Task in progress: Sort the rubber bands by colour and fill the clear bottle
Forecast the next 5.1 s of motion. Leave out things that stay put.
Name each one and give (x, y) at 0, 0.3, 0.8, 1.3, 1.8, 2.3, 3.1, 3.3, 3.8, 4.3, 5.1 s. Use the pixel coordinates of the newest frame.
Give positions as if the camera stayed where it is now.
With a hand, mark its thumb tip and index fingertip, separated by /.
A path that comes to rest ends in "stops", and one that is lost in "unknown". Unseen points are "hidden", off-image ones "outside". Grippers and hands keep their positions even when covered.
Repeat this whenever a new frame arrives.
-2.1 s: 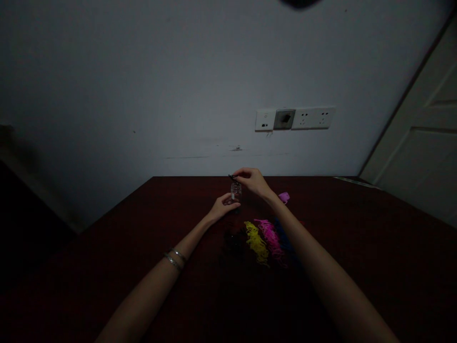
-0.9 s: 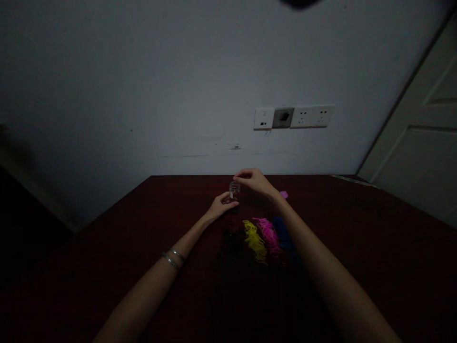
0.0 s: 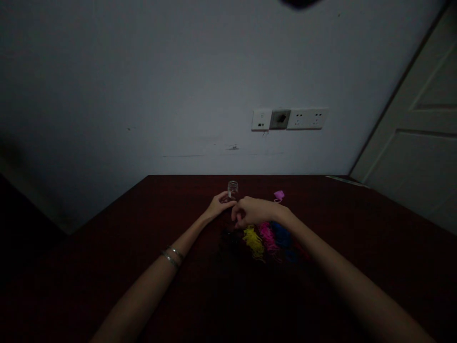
bunch of black rubber bands: hidden hidden hidden hidden hidden (229, 240) (231, 186) (232, 180) (232, 181) (233, 181) hidden
right hand: (239, 227)/(234, 224) (244, 225)/(235, 226) (243, 221)/(237, 224) (236, 229)/(232, 230) (235, 255)/(228, 240) (236, 241)/(228, 241) (234, 188)/(230, 188) (234, 181)/(231, 181) (233, 183)/(231, 182) (235, 180)/(233, 182) (227, 176)/(233, 184)

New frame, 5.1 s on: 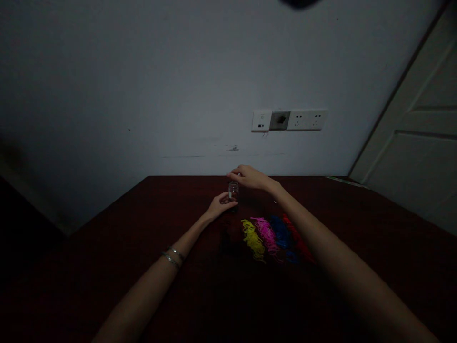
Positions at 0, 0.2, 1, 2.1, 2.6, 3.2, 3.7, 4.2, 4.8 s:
bunch of black rubber bands: hidden hidden hidden hidden hidden (224, 239) (225, 228) (232, 177) (232, 182)
right hand: (227, 176)/(233, 184) (226, 177)/(234, 187) (240, 208)/(235, 212) (232, 225)/(225, 223) (224, 245)/(219, 230) (229, 240)/(222, 239) (229, 226)/(224, 225) (235, 178)/(233, 178) (233, 181)/(231, 182)

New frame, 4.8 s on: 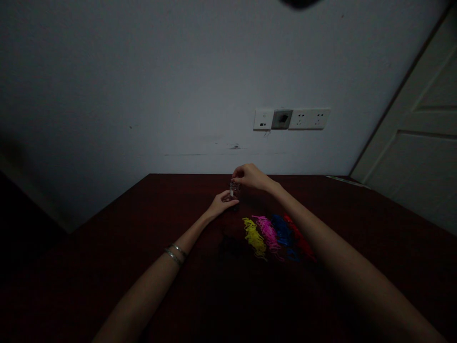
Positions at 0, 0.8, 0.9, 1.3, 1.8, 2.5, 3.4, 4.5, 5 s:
left hand: (239, 202)/(237, 195) (238, 202)/(237, 195) (238, 202)/(237, 195) (238, 202)/(238, 195) (237, 208)/(238, 196) (236, 209)/(238, 198) (217, 211)/(220, 213) (231, 253)/(239, 243) (224, 247)/(232, 249)
right hand: (234, 180)/(233, 181) (252, 195)/(248, 197) (254, 205)/(250, 206) (252, 215)/(247, 214) (253, 213)/(246, 212) (255, 209)/(247, 208) (237, 232)/(229, 234) (287, 186)/(285, 186) unknown

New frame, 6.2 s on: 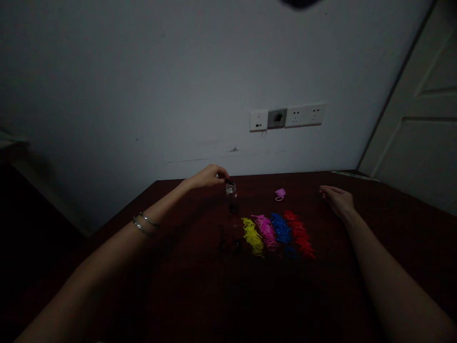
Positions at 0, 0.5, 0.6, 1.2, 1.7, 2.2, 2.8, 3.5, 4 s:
left hand: (224, 182)/(229, 181) (225, 183)/(232, 184) (226, 183)/(232, 184) (231, 184)/(236, 182) (234, 181)/(238, 178) (216, 184)/(220, 183) (210, 194)/(210, 192) stops
right hand: (321, 189)/(321, 188) (321, 189)/(321, 188) (320, 189)/(321, 188) (321, 189)/(321, 188) (321, 189)/(321, 188) (320, 189)/(321, 188) (323, 188)/(318, 186) (239, 217)/(230, 216) (232, 221)/(227, 222)

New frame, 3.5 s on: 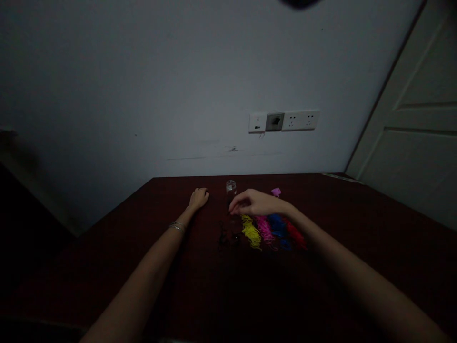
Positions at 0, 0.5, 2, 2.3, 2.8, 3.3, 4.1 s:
bunch of black rubber bands: hidden hidden hidden (222, 241) (221, 241) (219, 236) (232, 180)
right hand: (239, 213)/(230, 212) (230, 217)/(226, 219) (224, 247)/(214, 238) (228, 246)/(219, 242) (227, 242)/(220, 242) (227, 236)/(220, 237) (237, 180)/(232, 180)

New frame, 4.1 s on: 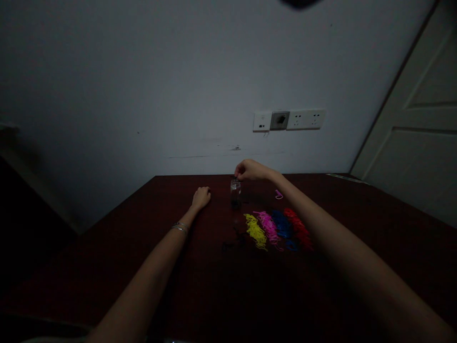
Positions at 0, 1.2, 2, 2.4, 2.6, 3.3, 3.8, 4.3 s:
bunch of black rubber bands: (227, 246) (227, 246) (227, 246) (227, 246) (227, 246) (227, 246) (228, 241) (230, 235)
left hand: (209, 193)/(210, 191) (209, 193)/(210, 191) (209, 193)/(210, 191) (208, 194)/(210, 191) (208, 195)/(210, 191) (221, 248)/(219, 241) (222, 243)/(224, 242) (227, 236)/(228, 236)
right hand: (241, 179)/(236, 179) (250, 186)/(245, 186) (252, 204)/(245, 203) (249, 214)/(241, 215) (247, 219)/(238, 221) (243, 216)/(233, 218) (242, 221)/(231, 223) (247, 217)/(233, 220)

